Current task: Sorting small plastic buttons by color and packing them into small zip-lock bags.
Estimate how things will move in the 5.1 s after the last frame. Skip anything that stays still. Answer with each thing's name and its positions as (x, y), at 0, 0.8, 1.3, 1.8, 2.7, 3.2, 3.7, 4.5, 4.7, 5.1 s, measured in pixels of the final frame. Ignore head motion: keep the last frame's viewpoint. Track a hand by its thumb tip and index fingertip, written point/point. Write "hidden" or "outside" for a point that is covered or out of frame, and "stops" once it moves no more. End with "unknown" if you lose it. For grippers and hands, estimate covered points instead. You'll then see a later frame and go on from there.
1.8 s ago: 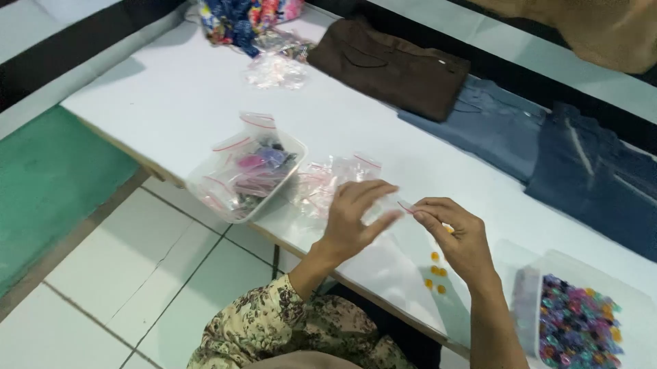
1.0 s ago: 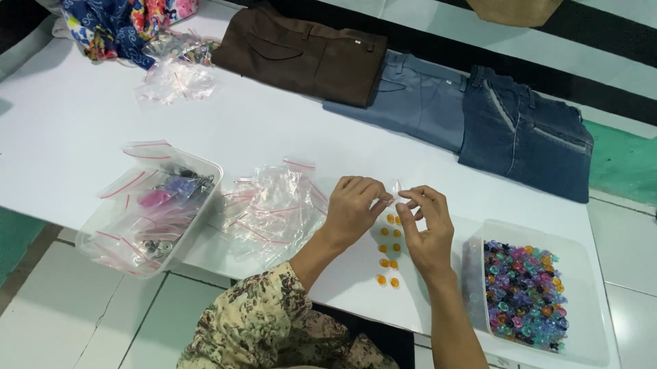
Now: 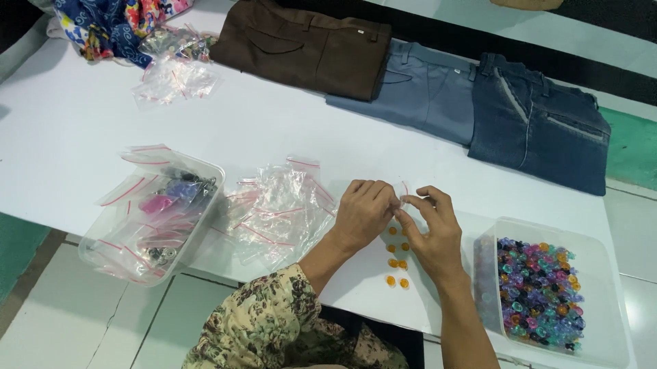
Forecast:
small clear zip-lock bag: (401, 194) (389, 192) (388, 188) (394, 196) (383, 181) (392, 196) (382, 179) (390, 193) (397, 204) (392, 193)
pair of orange buttons: (401, 218) (401, 218) (409, 208) (419, 196) hidden hidden hidden hidden hidden hidden
pair of orange buttons: (397, 231) (397, 231) (397, 231) (397, 231) (410, 211) (419, 198) hidden hidden hidden hidden
pair of orange buttons: (398, 247) (398, 247) (398, 247) (398, 247) (398, 247) (398, 247) (398, 247) (418, 205) hidden hidden
left hand: (392, 204)/(390, 203) (405, 205)/(396, 172) (404, 205)/(391, 171) (409, 213)/(401, 180) (398, 198)/(386, 166) (407, 212)/(401, 179) (396, 196)/(383, 161) (404, 213)/(399, 178) (409, 225)/(407, 189) (407, 212)/(400, 177)
right hand: (398, 208)/(405, 200) (426, 200)/(423, 192) (397, 216)/(397, 212) (419, 198)/(420, 188) (395, 233)/(389, 222) (417, 201)/(421, 189) (406, 222)/(404, 212) (415, 208)/(419, 198) (415, 206)/(420, 192) (405, 236)/(404, 225)

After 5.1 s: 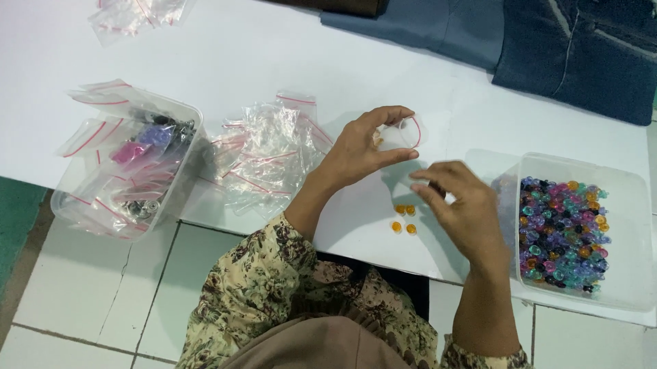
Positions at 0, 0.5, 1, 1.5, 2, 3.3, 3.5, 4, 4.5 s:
small clear zip-lock bag: (399, 134) (402, 142) (406, 158) (407, 151) (407, 154) (438, 145) (431, 136) (444, 131) (447, 155)
pair of orange buttons: (403, 228) (403, 228) (403, 228) (403, 228) (433, 201) hidden hidden hidden hidden
left hand: (417, 157)/(410, 114) (419, 166)/(414, 123) (424, 185)/(425, 142) (419, 175)/(424, 132) (420, 179)/(425, 137) (421, 163)/(418, 147) (420, 158)/(418, 152) (418, 167)/(419, 153) (417, 183)/(418, 169)
right hand: (414, 184)/(413, 171) (398, 208)/(397, 201) (428, 159)/(433, 147) (408, 230)/(413, 205) (430, 210)/(434, 192) (438, 157)/(430, 157) (427, 159)/(423, 154) (434, 157)/(426, 158) (430, 162)/(431, 163)

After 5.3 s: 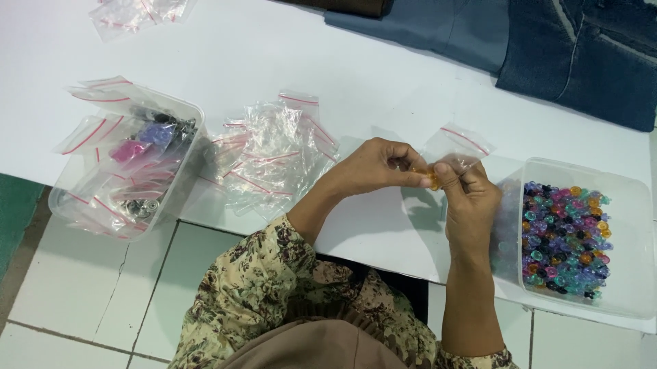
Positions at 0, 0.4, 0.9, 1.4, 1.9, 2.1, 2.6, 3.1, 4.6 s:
small clear zip-lock bag: (455, 154) (449, 150) (443, 156) (438, 167) (432, 164) (423, 168) (402, 174) (358, 181) (152, 161)
left hand: (427, 186)/(425, 173) (428, 179)/(421, 175) (429, 181)/(423, 176) (424, 185)/(415, 185) (427, 167)/(424, 162) (426, 160)/(427, 150) (423, 152)/(421, 146) (270, 158)/(262, 144) (430, 247)/(433, 238)
right hand: (438, 162)/(432, 172) (446, 160)/(434, 165) (438, 163)/(436, 166) (438, 163)/(438, 168) (437, 162)/(437, 167) (421, 162)/(420, 168) (412, 168)/(413, 165) (382, 171)/(376, 167) (524, 344)/(505, 309)

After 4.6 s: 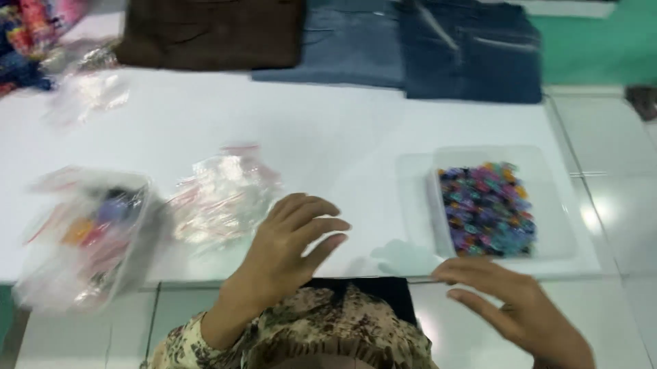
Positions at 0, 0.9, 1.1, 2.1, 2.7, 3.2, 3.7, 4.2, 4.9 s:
orange button: hidden hidden hidden hidden hidden hidden hidden (356, 198) (339, 204)
left hand: (344, 237)/(345, 229) (446, 182)/(451, 182) (443, 183)/(449, 182) (428, 206)/(436, 201) (430, 203)/(441, 197) (434, 199)/(443, 192) (456, 193)/(459, 185) (356, 199)/(354, 195) (358, 204)/(358, 191)
right hand: (456, 297)/(435, 273) (485, 199)/(467, 190) (490, 216)/(475, 212) (475, 218)/(464, 212) (472, 217)/(463, 213) (470, 216)/(467, 207) (466, 211)/(464, 198) (391, 232)/(391, 213) (373, 236)/(368, 218)

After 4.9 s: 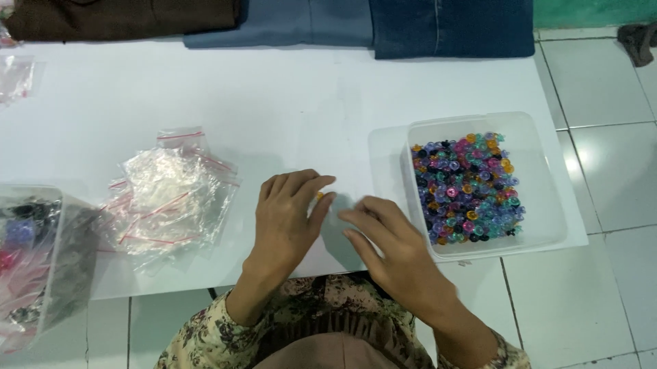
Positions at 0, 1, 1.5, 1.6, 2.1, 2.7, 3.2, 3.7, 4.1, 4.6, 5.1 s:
left hand: (331, 194)/(331, 178) (424, 198)/(428, 209) (429, 183)/(431, 201) (430, 182)/(433, 198) (435, 176)/(434, 187) (304, 208)/(305, 208) (314, 208)/(317, 196) (429, 208)/(436, 226) (438, 201)/(437, 218) (440, 200)/(451, 194) (315, 230)/(306, 222)
right hand: (347, 233)/(342, 213) (469, 198)/(464, 186) (473, 195)/(468, 183) (473, 196)/(468, 184) (468, 193)/(467, 185) (333, 234)/(333, 218) (333, 242)/(331, 223) (484, 218)/(474, 206) (488, 217)/(472, 204) (483, 202)/(477, 194) (380, 270)/(381, 254)

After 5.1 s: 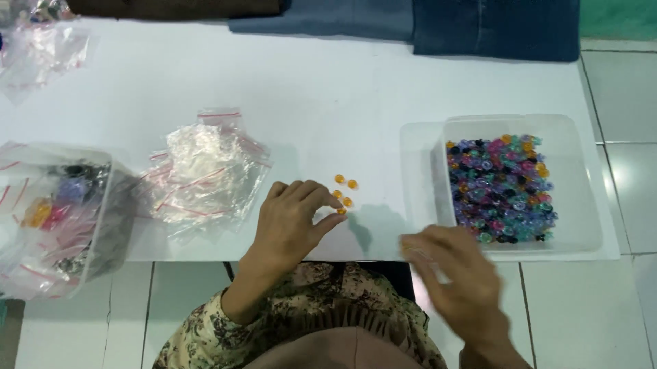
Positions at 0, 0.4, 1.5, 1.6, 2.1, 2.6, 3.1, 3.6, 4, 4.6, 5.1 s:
orange button: (403, 249) (344, 214) hidden hidden hidden hidden hidden hidden (345, 218) stops
orange button: hidden hidden hidden hidden hidden (419, 143) (388, 155) (362, 165) (345, 172) stops
orange button: hidden hidden hidden hidden hidden (485, 172) (364, 174) stops
left hand: (343, 214)/(335, 206) (337, 214)/(325, 207) (509, 139)/(520, 132) (507, 138)/(516, 127) (501, 139)/(515, 130) (413, 134)/(410, 137) (344, 175)/(346, 164) (390, 163)/(392, 153) (486, 163)/(498, 169) (507, 165)/(503, 165) (494, 162)/(492, 168)
right hand: (407, 259)/(410, 242) (348, 222)/(346, 208) (558, 159)/(560, 155) (551, 159)/(551, 152) (532, 165)/(536, 158) (486, 177)/(495, 166) (366, 179)/(368, 171) (399, 203)/(394, 191) (559, 169)/(556, 166) (537, 179)/(531, 173) (545, 176)/(543, 170)

